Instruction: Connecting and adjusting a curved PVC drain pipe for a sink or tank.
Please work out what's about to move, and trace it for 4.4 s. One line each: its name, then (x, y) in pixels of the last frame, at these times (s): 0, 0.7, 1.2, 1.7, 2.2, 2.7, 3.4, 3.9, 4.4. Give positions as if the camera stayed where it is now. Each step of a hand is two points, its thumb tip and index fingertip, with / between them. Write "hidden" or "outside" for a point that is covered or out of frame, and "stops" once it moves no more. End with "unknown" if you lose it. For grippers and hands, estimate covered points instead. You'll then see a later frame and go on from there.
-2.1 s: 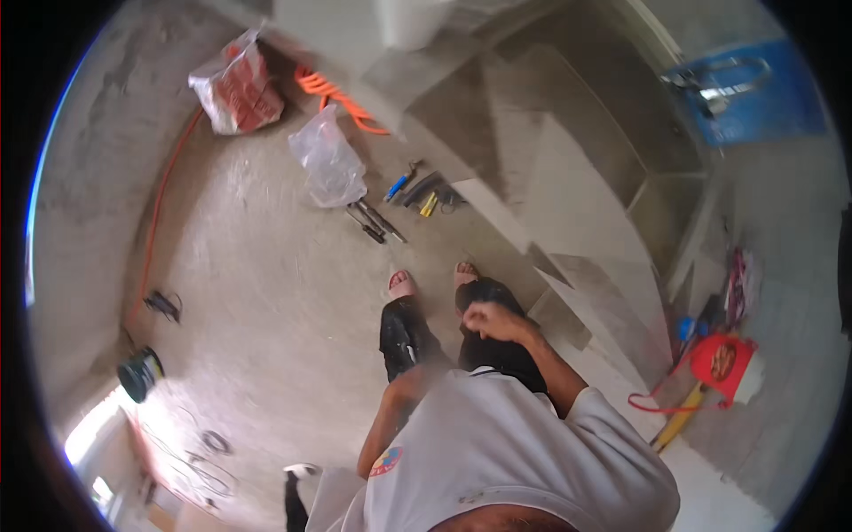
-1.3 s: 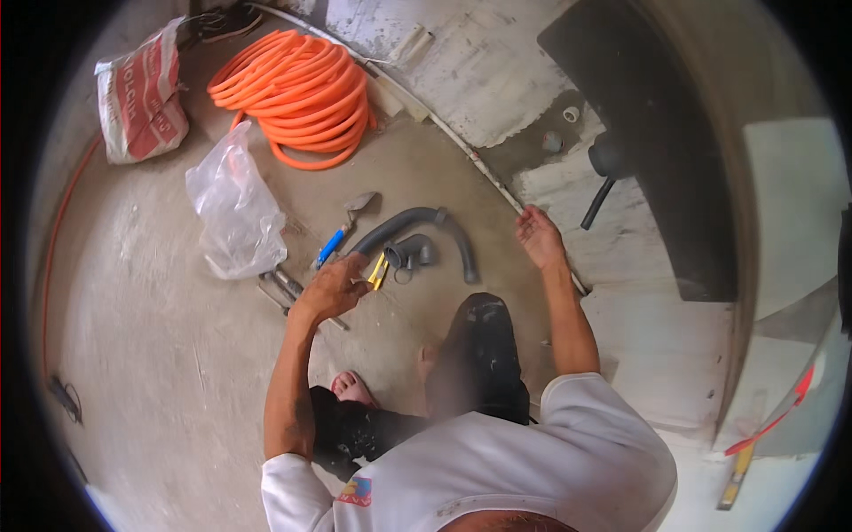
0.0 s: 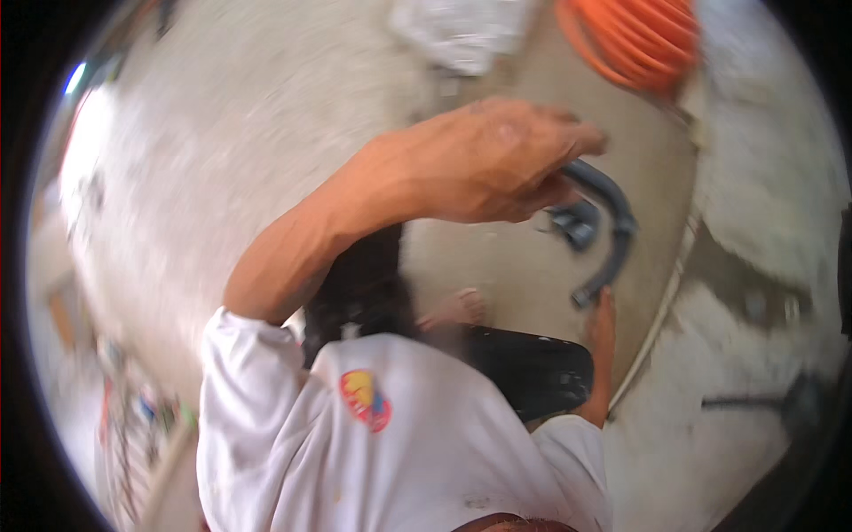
left hand: (550, 190)/(575, 148) (351, 354)/(336, 337) (404, 206)/(394, 196) (358, 258)/(350, 236) (377, 259)/(371, 240) (382, 288)/(376, 268) (408, 285)/(405, 265) (422, 300)/(414, 272) (470, 280)/(470, 238)
right hand: (573, 309)/(591, 284) (482, 292)/(479, 260) (579, 307)/(607, 304) (602, 324)/(623, 325) (613, 327)/(626, 328) (651, 332)/(652, 330) (754, 301)/(761, 321) (724, 285)/(736, 294) (592, 227)/(610, 221)

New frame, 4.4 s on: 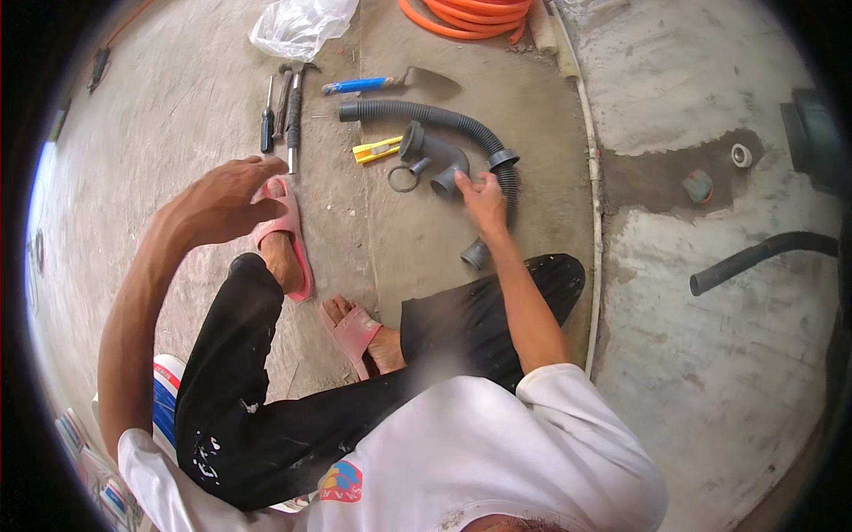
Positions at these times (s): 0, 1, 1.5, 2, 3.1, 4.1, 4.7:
gray curved PVC drain fitting: (434, 156) (463, 185) (493, 218) (517, 246) (535, 269) (527, 272) (521, 261)
left hand: (280, 205)/(281, 167) (450, 245)/(439, 143) (469, 213)/(481, 197) (503, 275)/(513, 199) (519, 319)/(534, 218) (517, 329)/(522, 231) (516, 322)/(512, 226)
right hand: (460, 175)/(484, 171) (484, 210)/(468, 184) (507, 228)/(482, 207) (498, 267)/(515, 208) (498, 275)/(537, 228) (492, 299)/(552, 231) (487, 282)/(559, 215)

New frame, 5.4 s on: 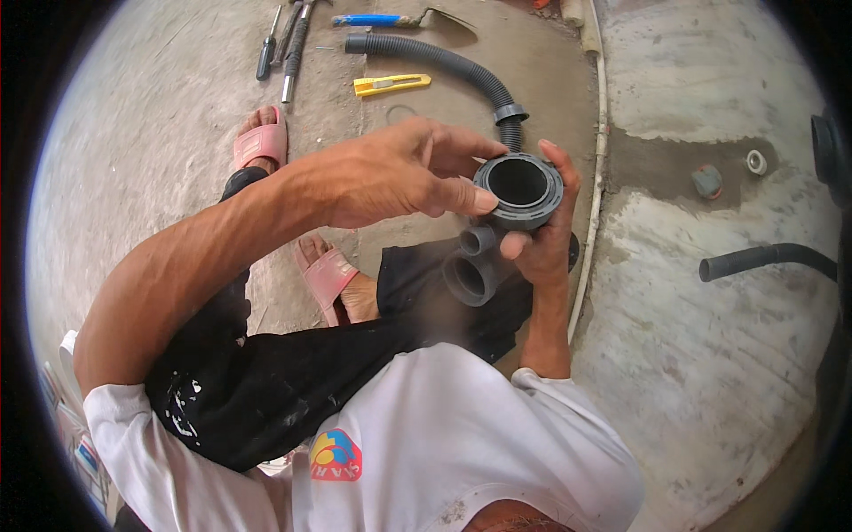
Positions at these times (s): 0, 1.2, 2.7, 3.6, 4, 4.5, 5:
gray curved PVC drain fitting: (503, 215) (520, 221) (514, 236) (522, 245) (517, 241) (519, 234) (504, 239)
left hand: (488, 212)/(497, 158) (496, 216)/(524, 170) (471, 260)/(510, 189) (494, 285)/(519, 199) (497, 285)/(500, 196) (492, 281)/(499, 187) (491, 280)/(510, 195)
right hand: (483, 257)/(549, 142) (472, 242)/(523, 180) (494, 325)/(553, 195) (471, 245)/(554, 181) (465, 245)/(524, 192) (474, 242)/(513, 199) (453, 256)/(493, 208)

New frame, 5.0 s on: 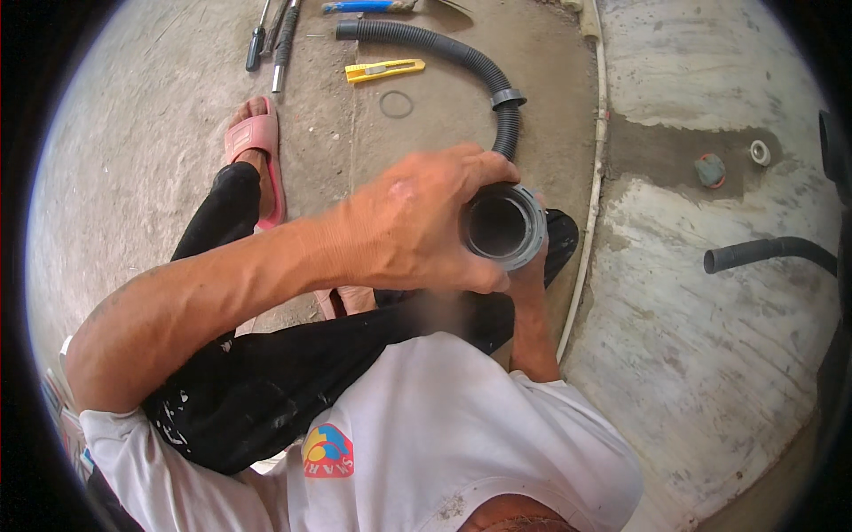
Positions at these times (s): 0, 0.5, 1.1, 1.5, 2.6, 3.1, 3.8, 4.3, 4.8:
gray curved PVC drain fitting: (503, 227) (501, 239) (513, 250) (504, 263) (508, 257) (494, 278) (491, 277) (501, 268) (481, 267)
left hand: (489, 270)/(510, 182) (486, 284)/(514, 194) (454, 231)/(479, 172) (458, 255)/(478, 205) (472, 239)/(484, 200) (452, 263)/(454, 239) (445, 275)/(488, 220) (461, 268)/(476, 191) (445, 276)/(445, 207)
right hand: (451, 244)/(492, 194) (462, 271)/(482, 204) (490, 254)/(497, 203) (482, 279)/(479, 227) (483, 257)/(481, 212) (480, 273)/(459, 252) (516, 320)/(495, 180) (542, 333)/(504, 183) (498, 334)/(475, 193)

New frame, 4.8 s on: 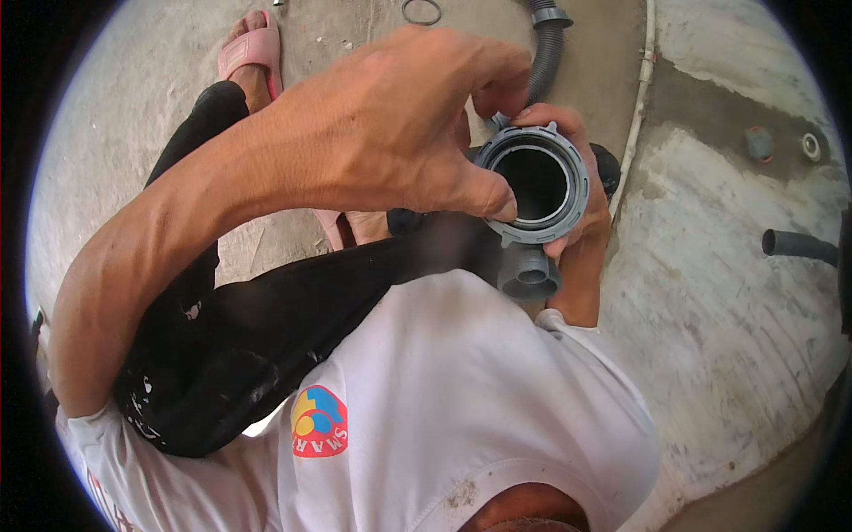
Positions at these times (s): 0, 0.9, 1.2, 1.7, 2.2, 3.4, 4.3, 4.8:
gray curved PVC drain fitting: (532, 196) (531, 207) (536, 213) (544, 216) (566, 213) (592, 170) (592, 111) (604, 112)
left hand: (490, 202)/(494, 117) (494, 210)/(526, 148) (505, 209)/(542, 164) (506, 202)/(535, 168) (516, 178)/(542, 164) (524, 132)/(554, 119) (544, 63)/(593, 52) (587, 40)/(599, 53)
right hand: (542, 278)/(527, 106) (516, 267)/(524, 119) (512, 258)/(528, 120) (513, 252)/(556, 107) (524, 241)/(595, 91) (503, 159)/(604, 99) (502, 122)/(608, 56) (519, 129)/(611, 84)

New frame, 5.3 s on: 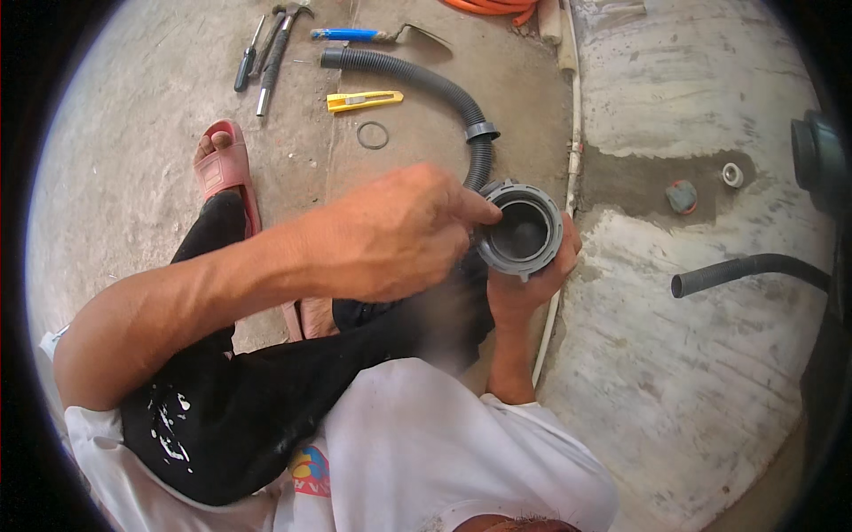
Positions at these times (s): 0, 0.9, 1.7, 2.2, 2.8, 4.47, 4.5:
gray curved PVC drain fitting: (518, 231) (511, 262) (498, 359) (456, 313) (459, 256) (184, 56) (175, 56)
left hand: (461, 231)/(494, 211) (454, 254)/(503, 239) (452, 329)/(488, 317) (413, 344)/(470, 322) (430, 218)/(463, 181) (141, 50)/(148, 38) (133, 50)/(140, 39)
right hand: (486, 230)/(559, 216) (464, 249)/(491, 234) (451, 246)/(423, 237) (490, 203)/(435, 199) (487, 198)/(425, 208) (393, 135)/(403, 131) (393, 134)/(403, 131)

